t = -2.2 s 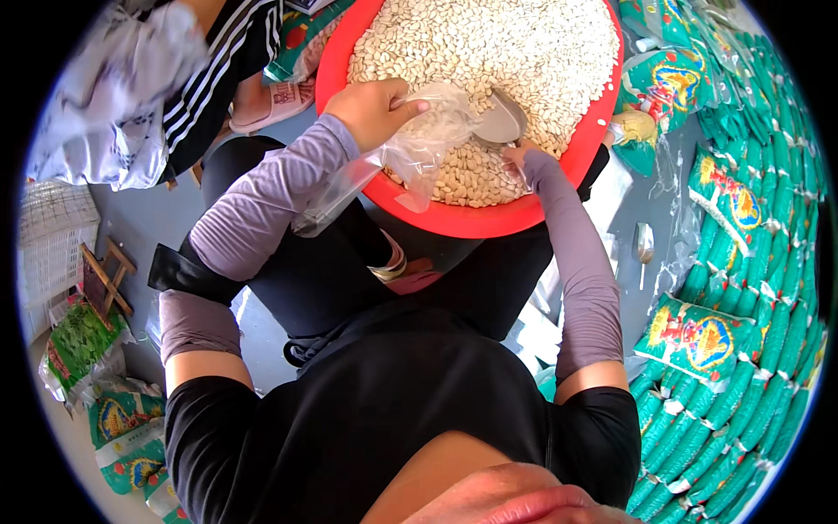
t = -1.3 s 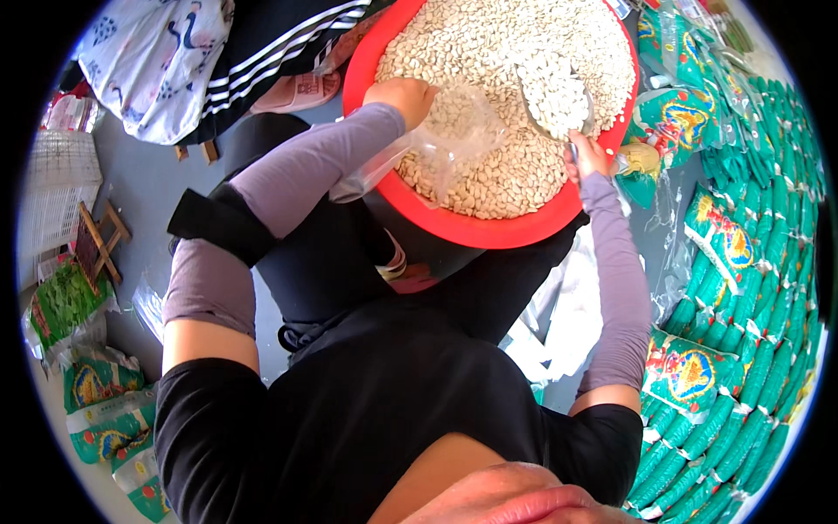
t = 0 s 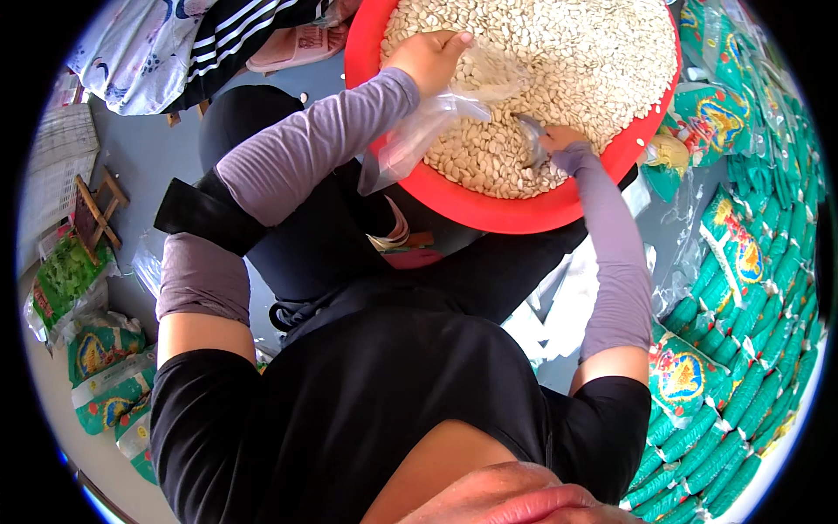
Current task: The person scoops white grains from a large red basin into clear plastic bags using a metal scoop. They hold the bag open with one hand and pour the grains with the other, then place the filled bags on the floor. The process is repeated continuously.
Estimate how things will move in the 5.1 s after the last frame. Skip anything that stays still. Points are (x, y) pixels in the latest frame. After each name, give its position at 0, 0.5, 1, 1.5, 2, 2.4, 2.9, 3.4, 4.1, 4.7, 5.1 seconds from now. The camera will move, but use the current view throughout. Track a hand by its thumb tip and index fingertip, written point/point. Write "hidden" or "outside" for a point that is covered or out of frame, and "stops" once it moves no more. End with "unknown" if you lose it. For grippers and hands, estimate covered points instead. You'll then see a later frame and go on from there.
metal scoop: (532, 136) (542, 120) (522, 94) (558, 103) (536, 149) (535, 150) (550, 149) (607, 96) (525, 97) (679, 46) (591, 51)
clear plastic bag: (484, 81) (482, 79) (487, 90) (476, 68) (219, 78) (227, 151) hidden hidden hidden hidden hidden
clear plastic bag: (409, 144) (413, 138) (419, 143) (417, 130) (141, 168) (197, 158) (243, 143) (460, 191) (426, 105) (433, 78) (460, 85)
left hand: (470, 37)/(462, 43) (467, 35)/(460, 44) (487, 48)/(477, 56) (455, 29)/(462, 40) unknown
right hand: (547, 139)/(550, 140) (574, 138)/(566, 138) (558, 98)/(559, 111) (589, 138)/(602, 151) (559, 179)/(562, 187) (559, 180)/(563, 189) (554, 180)/(558, 181) (534, 134)/(545, 109) (536, 148)/(508, 147) (673, 61)/(681, 66) (617, 76)/(619, 74)

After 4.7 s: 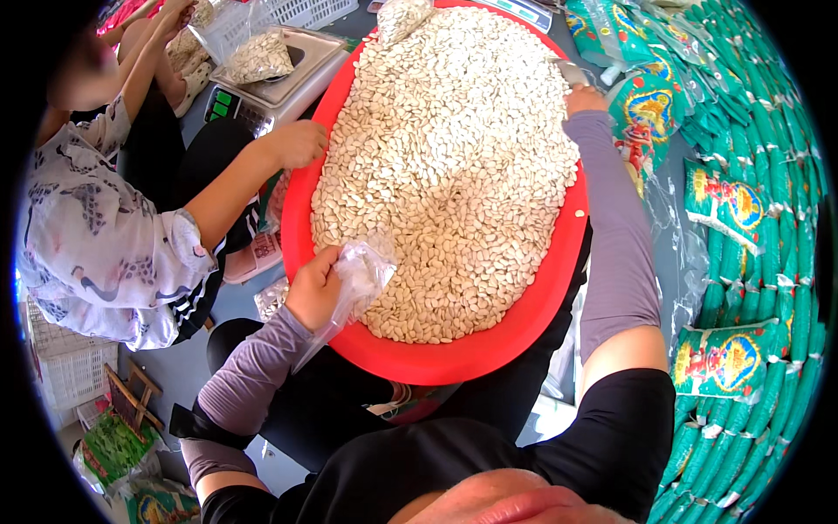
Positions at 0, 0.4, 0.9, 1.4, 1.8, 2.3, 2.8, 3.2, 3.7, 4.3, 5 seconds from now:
metal scoop: (571, 75) (494, 149) (495, 106) (442, 148) (483, 216) (472, 256) (506, 223) (516, 277) (443, 206) (486, 265) (435, 254)
clear plastic bag: (356, 280) (373, 289) (373, 295) (367, 264) (357, 270) (419, 294) (418, 265) (363, 266) (383, 287) (390, 266) (359, 280)
left hand: (335, 270)/(349, 253) (360, 276)/(373, 283) (370, 307)/(357, 283) (353, 263)/(351, 245) (341, 246)/(344, 228) (425, 272)/(429, 268) (388, 248)/(375, 255) (357, 254)/(346, 233) (365, 260)/(364, 241) (382, 279)/(390, 229) (359, 281)/(343, 218)
right hand: (574, 95)/(583, 94) (528, 158)/(529, 154) (520, 143)/(532, 123) (476, 165)/(476, 155) (502, 246)/(519, 237) (437, 288)/(442, 282) (476, 254)/(485, 254) (537, 276)/(554, 284) (465, 236)/(458, 252) (532, 276)/(536, 295) (500, 264)/(520, 263)

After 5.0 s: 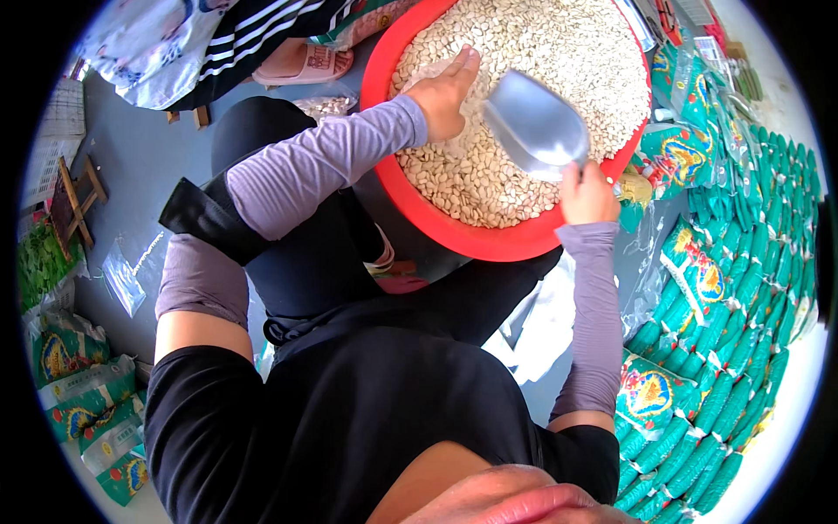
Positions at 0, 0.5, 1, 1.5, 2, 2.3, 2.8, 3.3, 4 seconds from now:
metal scoop: (537, 126) (504, 117) (541, 133) (522, 108) (507, 177) (517, 160) stops
clear plastic bag: (452, 111) (461, 110) (463, 118) (444, 108) (457, 63) (159, 103) hidden hidden hidden
left hand: (452, 111)/(474, 56) (455, 109)/(476, 53) (460, 101)/(478, 49) (445, 81)/(442, 38) (360, 36)/outside unknown
right hand: (570, 167)/(579, 177) (510, 136)/(504, 144) (570, 158)/(566, 171) (552, 144)/(565, 155) (522, 205)/(528, 209) (530, 213)/(553, 200) (525, 271)/(530, 268) (504, 276)/(512, 279) (529, 281)/(530, 284)

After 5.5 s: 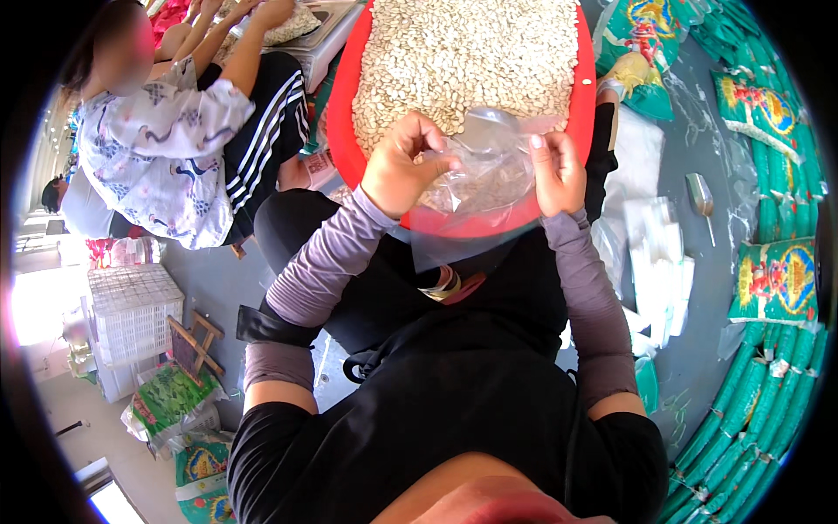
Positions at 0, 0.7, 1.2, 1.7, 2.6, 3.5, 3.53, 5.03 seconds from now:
metal scoop: (490, 127) (490, 127) (491, 134) (507, 105) (497, 68) (448, 106) (446, 100) (399, 120)
clear plastic bag: (478, 183) (453, 174) (402, 149) (427, 154) (429, 121) (411, 145) (409, 146) (402, 158)
left hand: (455, 164)/(440, 145) (432, 167)/(432, 162) (382, 120)/(385, 118) (390, 134)/(401, 125) (399, 126)/(408, 92) (414, 144)/(394, 111) (409, 143)/(386, 112) (387, 124)/(364, 103)
right hand: (528, 142)/(529, 142) (488, 157)/(482, 155) (521, 139)/(543, 156) (514, 102)/(531, 118) (541, 81)/(554, 117) (493, 129)/(508, 114) (497, 123)/(512, 108) (424, 142)/(446, 125)

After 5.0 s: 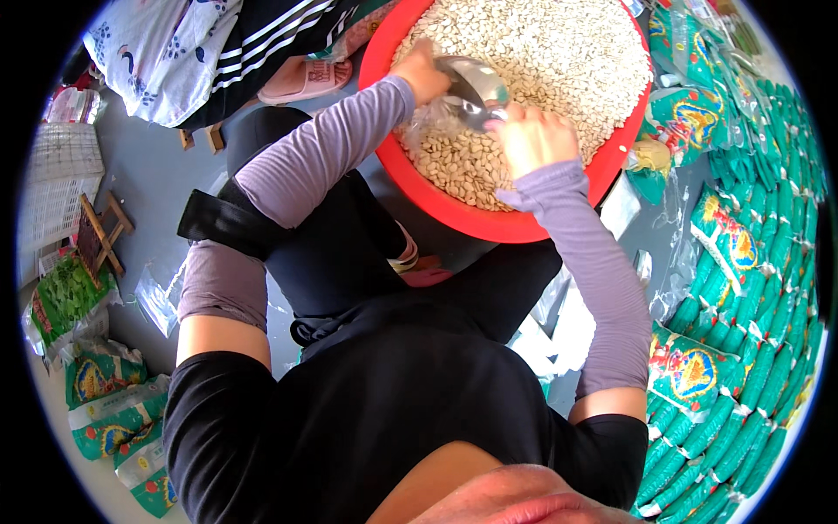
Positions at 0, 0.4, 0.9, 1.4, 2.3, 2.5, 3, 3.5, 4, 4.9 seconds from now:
metal scoop: (470, 89) (530, 62) (550, 46) (559, 134) (571, 124) (573, 135) (520, 125) (545, 121) (540, 115) (540, 115)
clear plastic bag: (435, 121) (444, 106) (453, 98) (488, 117) (493, 121) (480, 124) (467, 121) (479, 118) (239, 127) hidden
left hand: (444, 81)/(427, 44) (440, 74)/(430, 47) (430, 67)/(427, 28) (446, 112)/(465, 66) (460, 132)/(473, 60) (462, 127)/(474, 61) (456, 109)/(461, 53) (458, 104)/(464, 52) unknown
right hand: (490, 131)/(518, 127) (508, 110)/(516, 126) (503, 93)/(517, 95) (574, 158)/(574, 182) (599, 159)/(587, 187) (612, 172)/(602, 203) (556, 167)/(566, 176) (551, 169)/(575, 156) (600, 216)/(602, 213) (534, 271)/(554, 273)

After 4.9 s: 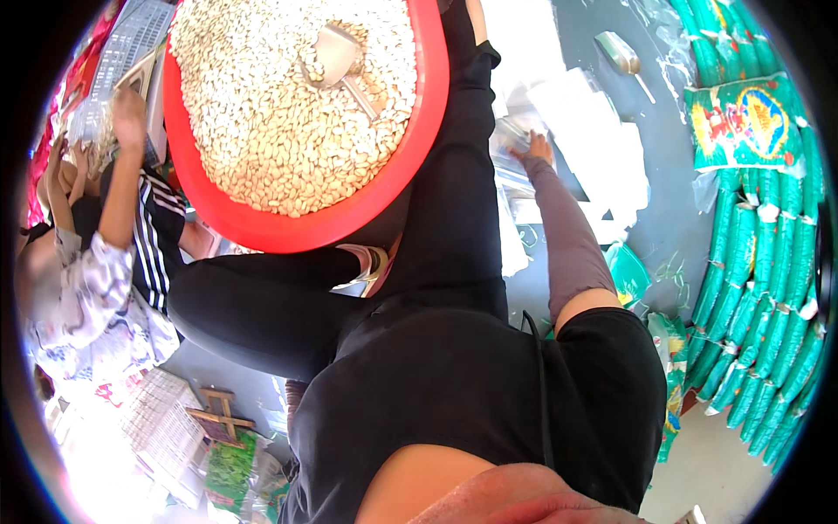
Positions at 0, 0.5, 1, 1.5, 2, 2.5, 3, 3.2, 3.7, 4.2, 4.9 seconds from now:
metal scoop: (335, 58) (335, 58) (335, 58) (335, 58) (335, 58) (342, 50) (366, 100) (357, 103) (310, 54) (325, 108) (366, 48)
clear plastic bag: (516, 141) (529, 145) (338, 217) (291, 178) (261, 211) (251, 209) (256, 207) (271, 197) (284, 187) (304, 170) (247, 170)
left hand: (165, 172)/(168, 159) (162, 308)/(159, 302) (321, 216)/(252, 174) (282, 195)/(285, 193) (230, 186)/(224, 176) (214, 186)/(214, 205) (212, 173)/(209, 181) (225, 168)/(229, 180) (237, 165)/(237, 164) (249, 119)/(254, 115) (209, 168)/(212, 166)
right hand: (510, 153)/(531, 135) (551, 140)/(554, 138) (356, 195)/(334, 190) (297, 221)/(292, 199) (341, 139)/(345, 129) (371, 88)/(376, 78) (363, 96)/(403, 98) (354, 103)/(383, 112) (339, 51)/(373, 72) (346, 85)/(398, 94) (384, 44)/(423, 35)

